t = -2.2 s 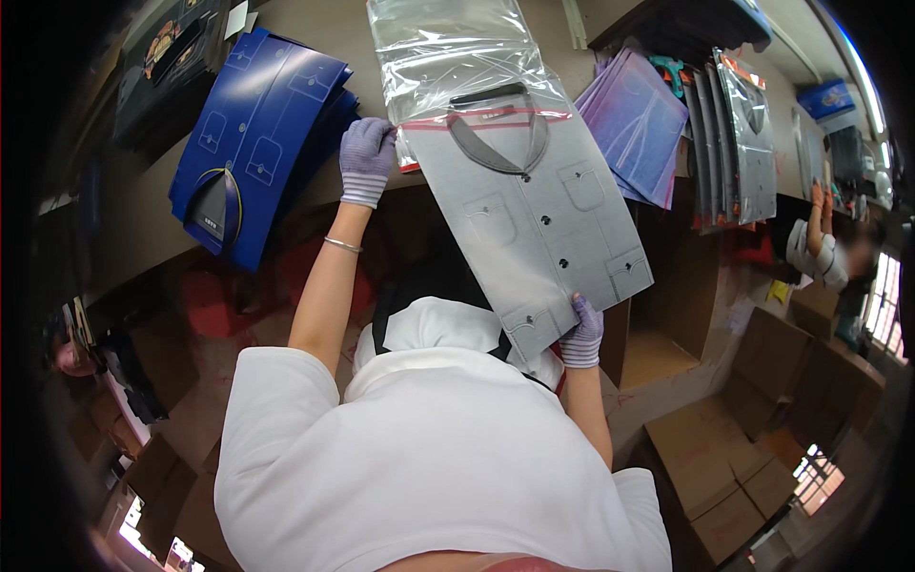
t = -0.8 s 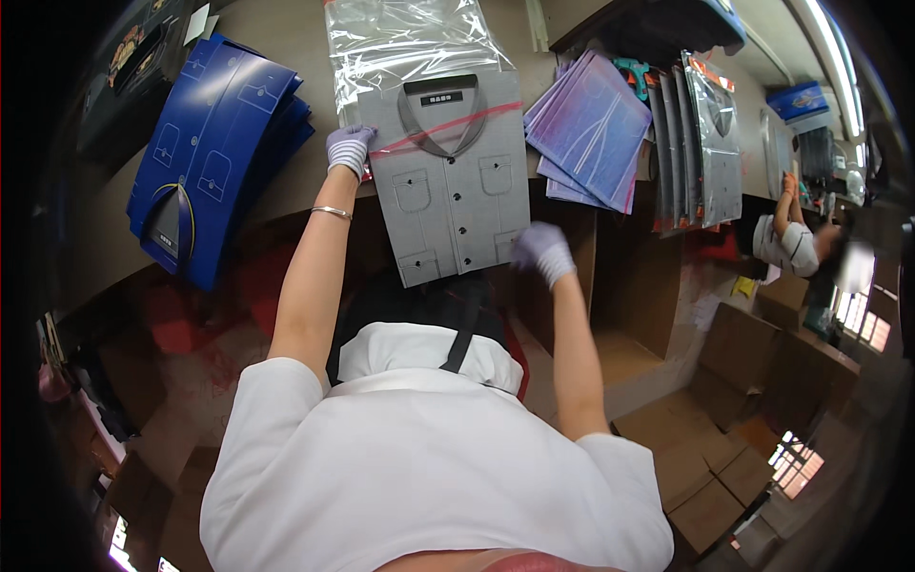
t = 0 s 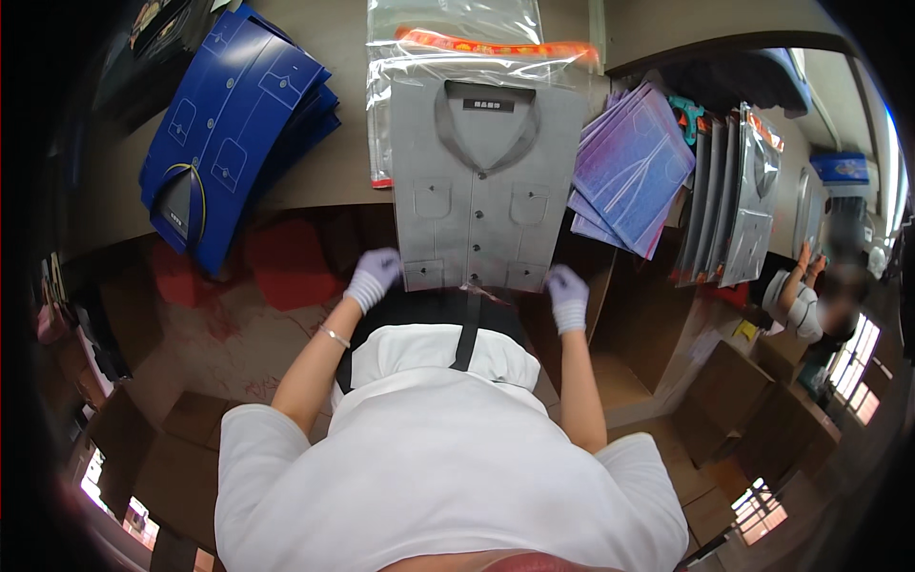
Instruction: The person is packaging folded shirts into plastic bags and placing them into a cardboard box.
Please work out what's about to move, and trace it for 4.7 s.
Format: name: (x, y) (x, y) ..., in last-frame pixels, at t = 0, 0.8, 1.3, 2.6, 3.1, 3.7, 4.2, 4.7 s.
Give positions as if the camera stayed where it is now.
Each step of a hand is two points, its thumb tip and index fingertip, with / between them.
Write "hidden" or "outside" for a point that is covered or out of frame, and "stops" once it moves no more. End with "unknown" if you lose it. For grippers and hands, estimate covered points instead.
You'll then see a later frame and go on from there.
gray folded paper shirt: (480, 186) (523, 113) (505, 117) (488, 136) (483, 149) (467, 144) (486, 112) (563, 265)
clear plastic bag with orange header: (483, 157) (511, 99) (499, 100) (489, 129) (483, 142) (467, 137) (491, 101) (563, 257)
purple-blue paper jeans: (633, 164) (633, 164) (638, 175) (513, 104) (504, 112) (492, 114) (506, 93) (567, 285)
left hand: (400, 263)/(400, 262) (424, 313)/(429, 312) (500, 189)/(498, 178) (421, 175)/(423, 174) (390, 202)/(400, 206) (383, 199)/(402, 212) (351, 153)/(387, 144) (587, 218)/(608, 205)
right hand: (550, 274)/(551, 269) (516, 233)/(508, 211) (619, 230)/(601, 251) (510, 233)/(506, 226) (407, 227)/(405, 214) (576, 349)/(581, 338) (520, 207)/(519, 203) (559, 343)/(567, 334)

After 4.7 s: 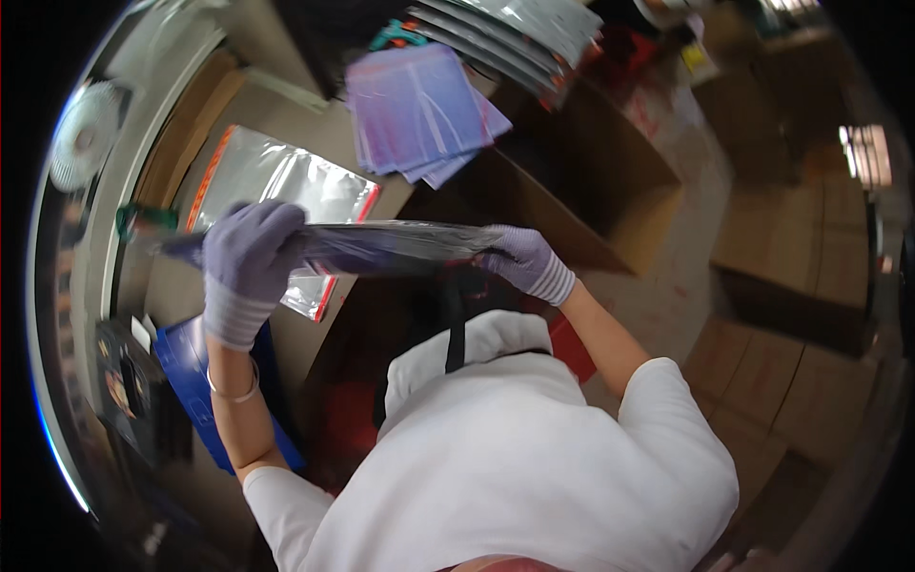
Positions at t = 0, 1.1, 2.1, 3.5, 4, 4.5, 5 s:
gray folded paper shirt: (365, 246) (514, 25) (558, 7) (510, 26) (513, 27) (495, 42) (603, 96)
clear plastic bag with orange header: (357, 243) (505, 19) outside (510, 22) (514, 23) (499, 37) (611, 88)
purple-blue paper jeans: (357, 257) (526, 36) (562, 36) (496, 37) (498, 38) (486, 55) (583, 106)
stack of bagged gray shirts: (508, 36) (500, 50) (546, 9) outside outside (516, 6) (597, 96)
left hand: (297, 232)/(287, 218) (498, 48)/(485, 73) (523, 7)/outside (465, 15)/outside (471, 15)/outside (438, 11)/(438, 5) (552, 49)/(548, 51)
right hand: (484, 267)/(478, 257) (538, 11)/(540, 14) (610, 41)/(606, 33) outside (697, 34)/(706, 34) (569, 63)/(574, 56) (670, 149)/(656, 144)

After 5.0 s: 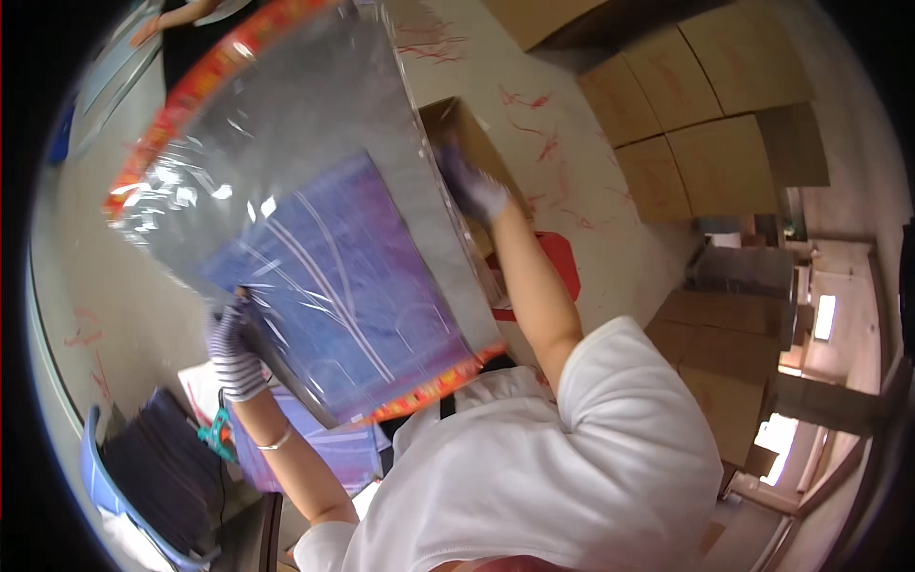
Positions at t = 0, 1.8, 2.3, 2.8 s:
gray folded paper shirt: (322, 236) (421, 217) (434, 207) (439, 203)
clear plastic bag with orange header: (312, 214) (417, 210) (430, 202) (436, 198)
purple-blue paper jeans: (336, 286) (424, 231) (440, 220) (446, 218)
stack of bagged gray shirts: (315, 222) (421, 220) (434, 211) (438, 209)
left hand: (241, 298)/(241, 290) (396, 217)/(393, 226) (399, 217)/(396, 226) (404, 225)/(387, 235)
right hand: (437, 153)/(414, 151) (467, 186)/(476, 175) (440, 176)/(434, 155) (483, 240)/(486, 237)

